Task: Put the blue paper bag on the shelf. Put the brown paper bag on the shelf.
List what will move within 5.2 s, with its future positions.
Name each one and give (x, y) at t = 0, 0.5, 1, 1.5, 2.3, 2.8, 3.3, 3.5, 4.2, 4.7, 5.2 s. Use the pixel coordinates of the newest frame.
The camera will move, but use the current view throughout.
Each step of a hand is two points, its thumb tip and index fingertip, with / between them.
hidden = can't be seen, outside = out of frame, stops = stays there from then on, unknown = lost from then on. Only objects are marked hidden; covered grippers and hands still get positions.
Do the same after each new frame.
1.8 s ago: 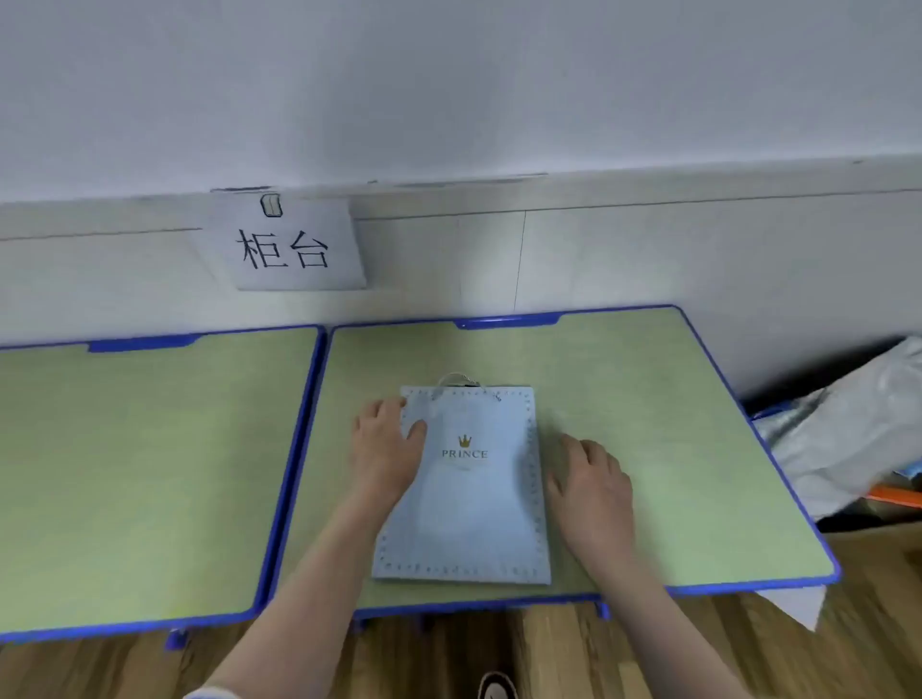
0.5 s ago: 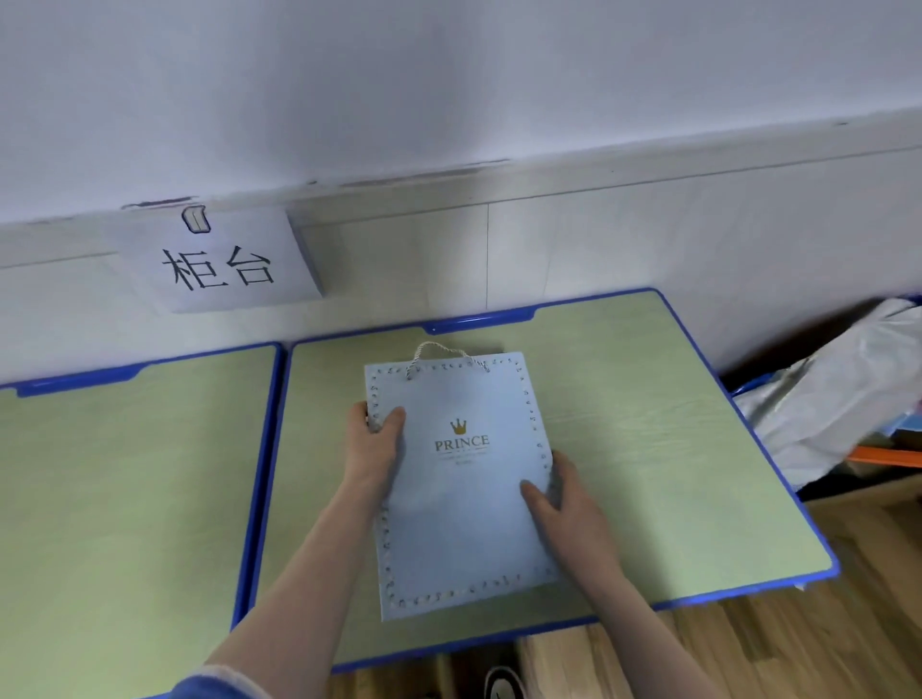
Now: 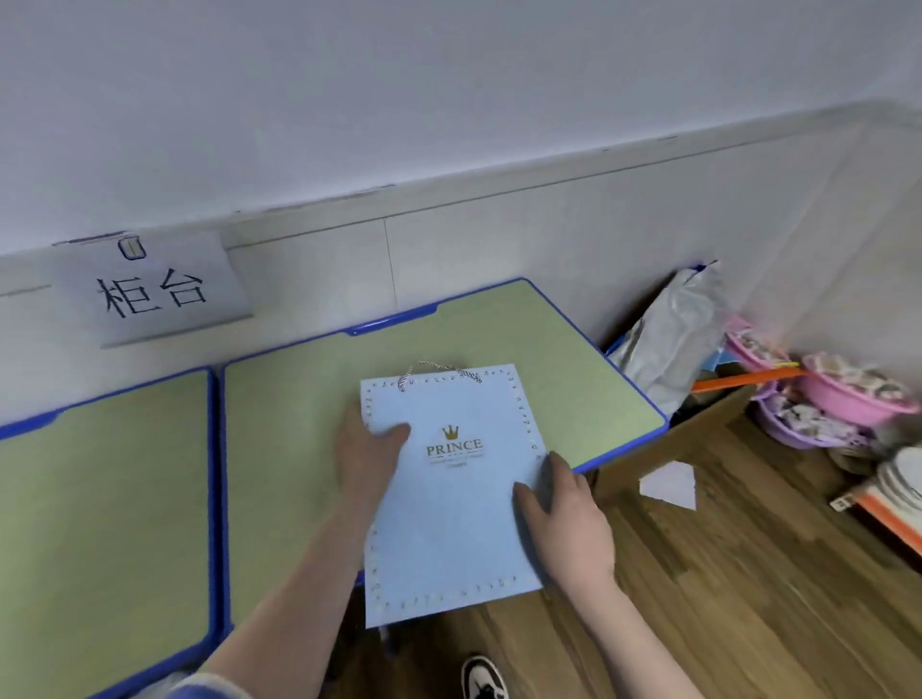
blue paper bag: (452, 490) (726, 646) outside hidden hidden hidden hidden hidden hidden hidden hidden
left hand: (407, 427)/(388, 409) (678, 514)/(620, 448) outside unknown
right hand: (520, 478)/(551, 445) outside unknown

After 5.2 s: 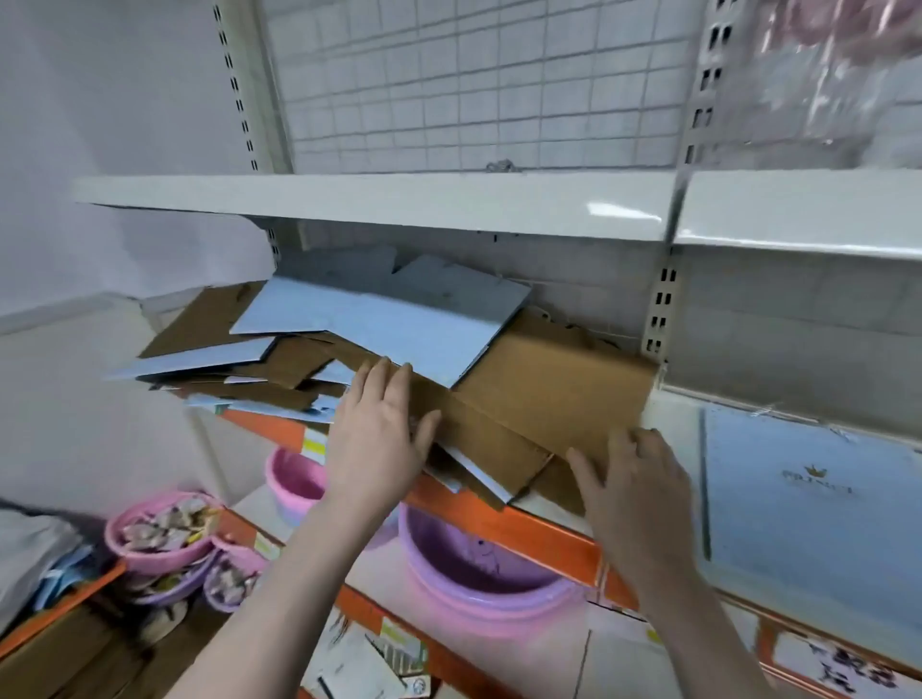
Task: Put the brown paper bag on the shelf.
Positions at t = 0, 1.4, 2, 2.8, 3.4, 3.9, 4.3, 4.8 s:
blue paper bag: (432, 317) (447, 330) (498, 403) (846, 521) (799, 515) (795, 513) (815, 490) (815, 490)
left hand: (429, 425)/(398, 387) (400, 295)/(382, 291) (445, 357)/(433, 330) (839, 479)/(761, 430) (783, 480)/(730, 461) (776, 471)/(725, 439) (605, 432)/(572, 400) (319, 306)/(298, 291)
right hand: (572, 455)/(607, 446) (442, 331)/(494, 320) (488, 415)/(540, 419) outside outside (919, 544)/outside (730, 463)/(773, 437) (407, 352)/(443, 358)

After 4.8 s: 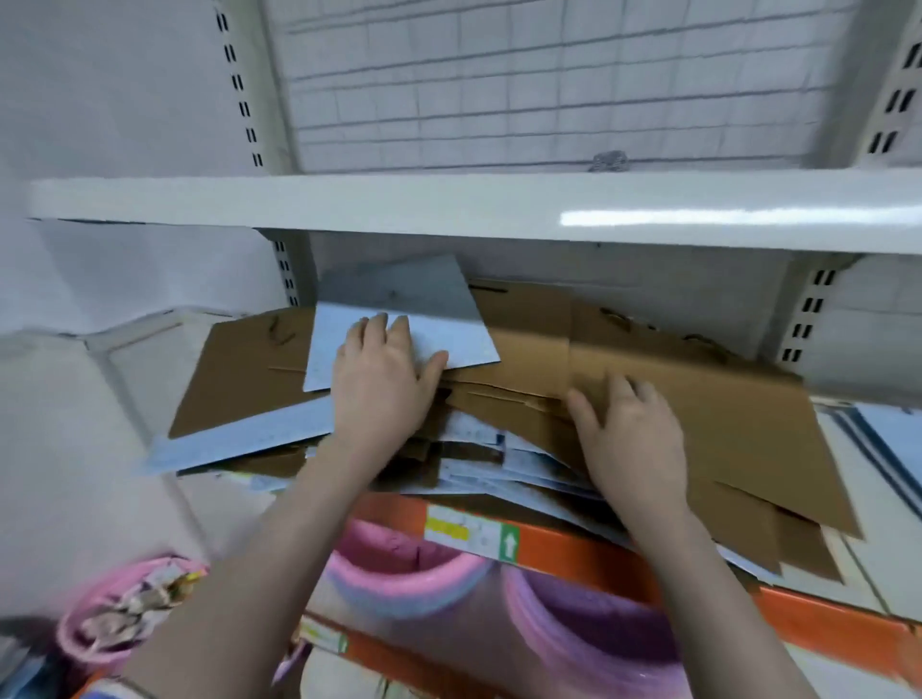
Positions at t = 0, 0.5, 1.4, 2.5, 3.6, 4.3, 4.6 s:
blue paper bag: (403, 317) (398, 329) (515, 384) outside outside stops
left hand: (442, 346)/(392, 325) (372, 310)/(326, 312) (474, 356)/(426, 342) outside outside (746, 499)/(661, 465) (526, 404)/(469, 370)
right hand: (573, 398)/(609, 399) (442, 327)/(482, 323) (595, 385)/(630, 380) outside outside (905, 519)/(912, 495) (670, 411)/(682, 396)

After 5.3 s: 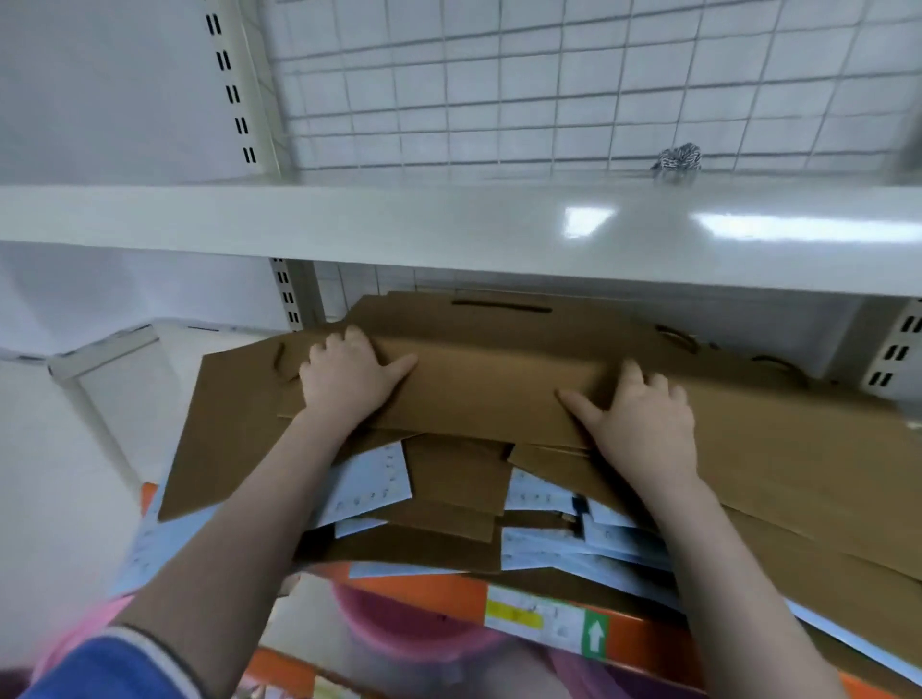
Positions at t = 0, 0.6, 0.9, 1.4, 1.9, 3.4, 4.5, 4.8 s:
brown paper bag: (483, 375) (517, 386) (556, 404) outside outside outside outside outside
left hand: (414, 348)/(351, 338) (393, 333)/(359, 320) (418, 350)/(398, 345) outside/(879, 527) outside outside outside outside
right hand: (562, 385)/(631, 359) (598, 401)/(650, 389) (684, 430)/(756, 417) outside unknown

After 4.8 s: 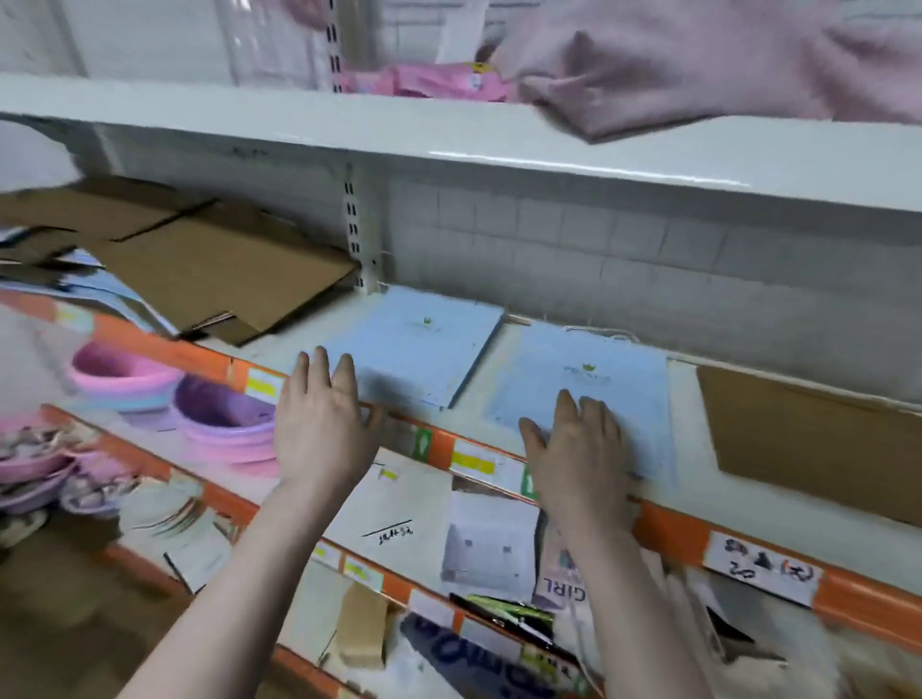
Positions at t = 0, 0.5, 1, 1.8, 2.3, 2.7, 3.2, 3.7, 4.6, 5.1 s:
brown paper bag: (94, 206) (94, 206) (94, 206) (121, 209) (110, 203) (94, 209) (32, 218) outside (388, 633) (820, 506)
left hand: (370, 413)/(335, 375) (110, 317)/(63, 281) (51, 221)/(18, 198) (75, 195)/(62, 188) (52, 175)/(43, 168) (31, 181)/(17, 180) outside outside (361, 502)/(341, 417) (727, 426)/(657, 382)
right hand: (526, 421)/(566, 396) (260, 340)/(307, 319) (152, 239)/(192, 233) (119, 214)/(164, 215) (132, 200)/(176, 207) (125, 203)/(166, 211) (63, 210)/(116, 217) outside/(46, 322) outside outside

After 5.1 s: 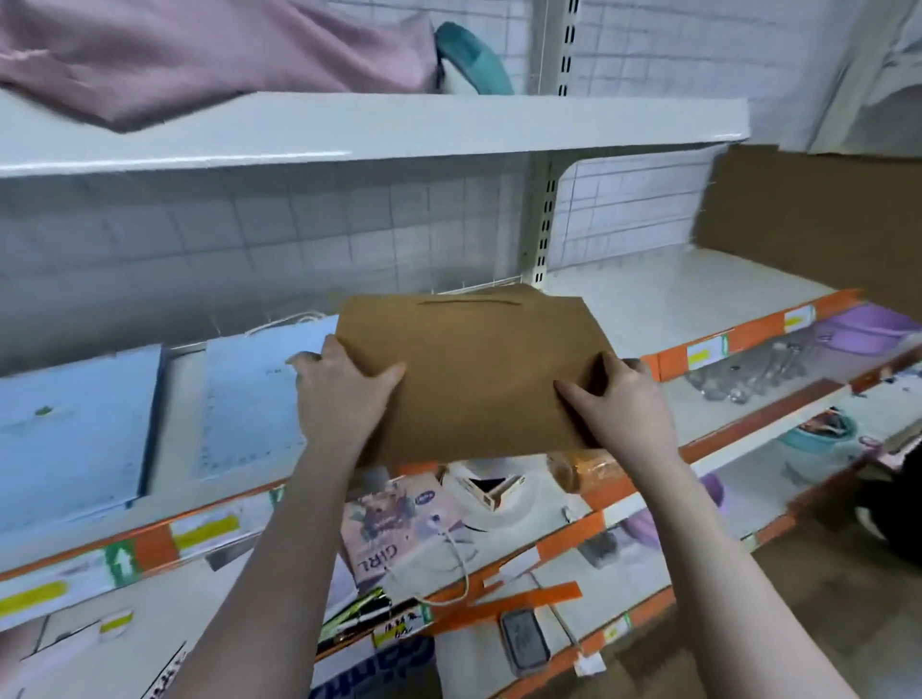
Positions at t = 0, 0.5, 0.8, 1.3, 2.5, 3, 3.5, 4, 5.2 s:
brown paper bag: (473, 378) (523, 314) (528, 310) (513, 314) (496, 324) hidden hidden hidden hidden
left hand: (401, 356)/(339, 348) (461, 317)/(414, 321) (455, 325)/(416, 335) (443, 334)/(412, 347) (186, 520)/(72, 521) unknown
right hand: (561, 377)/(596, 376) (565, 310)/(579, 308) (557, 308)/(565, 303) (545, 310)/(554, 309) (346, 444)/(354, 399) outside outside outside outside

